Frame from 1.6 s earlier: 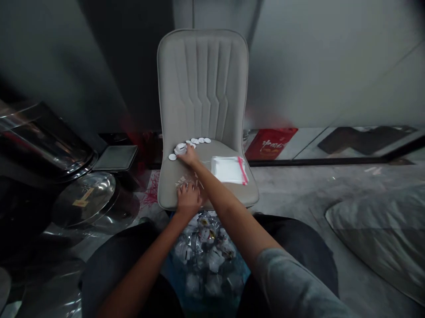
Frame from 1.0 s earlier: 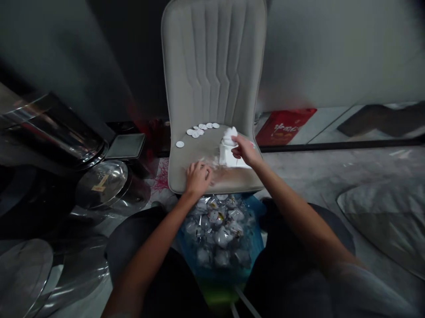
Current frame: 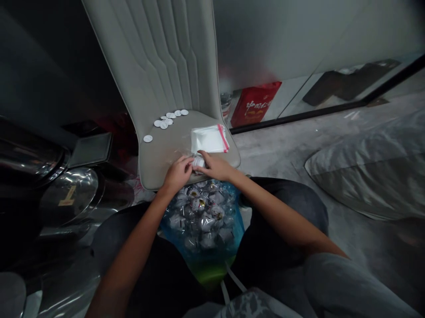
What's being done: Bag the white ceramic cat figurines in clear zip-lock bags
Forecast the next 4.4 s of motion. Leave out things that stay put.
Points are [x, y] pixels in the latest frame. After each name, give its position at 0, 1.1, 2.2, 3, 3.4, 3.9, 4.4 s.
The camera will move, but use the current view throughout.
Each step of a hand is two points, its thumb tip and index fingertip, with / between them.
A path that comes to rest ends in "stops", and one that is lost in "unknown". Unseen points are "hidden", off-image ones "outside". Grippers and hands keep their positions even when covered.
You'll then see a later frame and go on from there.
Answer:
left hand: [190, 165]/[195, 161] [183, 157]/[177, 154] [188, 159]/[191, 157] [191, 161]/[197, 162] [194, 161]/[198, 166] [191, 161]/[197, 167] [193, 168]/[190, 171]
right hand: [194, 169]/[197, 152] [196, 163]/[191, 157] [196, 167]/[194, 144] [200, 162]/[194, 153] [198, 162]/[194, 156] [199, 160]/[195, 152] [193, 166]/[189, 150]

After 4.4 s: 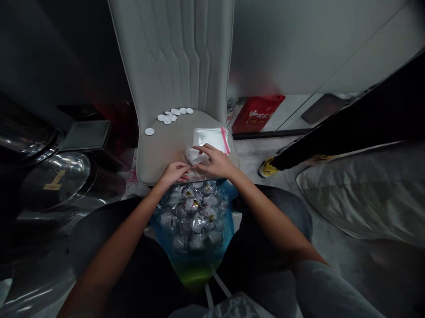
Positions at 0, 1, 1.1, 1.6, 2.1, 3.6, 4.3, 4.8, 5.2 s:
white ceramic cat figurine: [195, 156] [197, 155] [197, 155] [196, 155] [196, 153] [197, 167] stops
left hand: [193, 167]/[190, 169] [191, 168]/[192, 169] [190, 167]/[191, 168] [191, 165]/[190, 167] [189, 164]/[187, 167] [180, 151]/[179, 149] [175, 151]/[172, 150] [187, 154]/[185, 151] [183, 152]/[178, 154]
right hand: [194, 165]/[192, 148] [192, 175]/[187, 174] [191, 174]/[186, 173] [193, 172]/[191, 172] [227, 135]/[227, 142] [210, 151]/[213, 153] [208, 151]/[207, 153] [209, 149]/[210, 155] [210, 147]/[213, 155]

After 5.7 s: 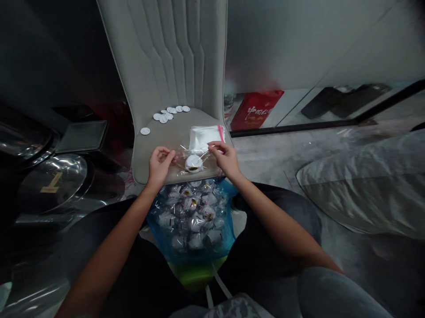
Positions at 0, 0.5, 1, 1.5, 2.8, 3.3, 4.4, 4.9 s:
white ceramic cat figurine: [193, 163] [195, 163] [195, 164] [196, 164] [196, 183] [197, 181] hidden hidden
small clear plastic bag: [193, 159] [195, 160] [194, 163] [195, 163] [195, 179] [197, 178] hidden hidden
left hand: [176, 152]/[168, 153] [178, 155]/[177, 152] [176, 159]/[179, 157] [176, 159]/[179, 161] [179, 171]/[179, 174] [180, 172]/[180, 175] [126, 144]/[128, 141] [92, 154]/[98, 145]
right hand: [208, 146]/[209, 146] [209, 147]/[208, 148] [207, 153]/[205, 149] [207, 155]/[208, 157] [209, 168]/[208, 170] [210, 168]/[210, 171] [126, 155]/[128, 160] [98, 151]/[102, 151]

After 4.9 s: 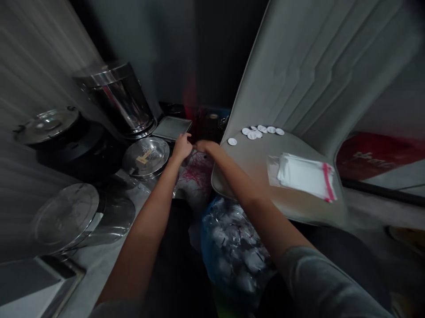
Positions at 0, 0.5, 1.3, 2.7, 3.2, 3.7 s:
left hand: [186, 143]/[192, 136] [201, 135]/[207, 134] [266, 169]/[268, 160] unknown
right hand: [189, 141]/[189, 142] [210, 140]/[205, 133] [328, 183]/[318, 174] unknown

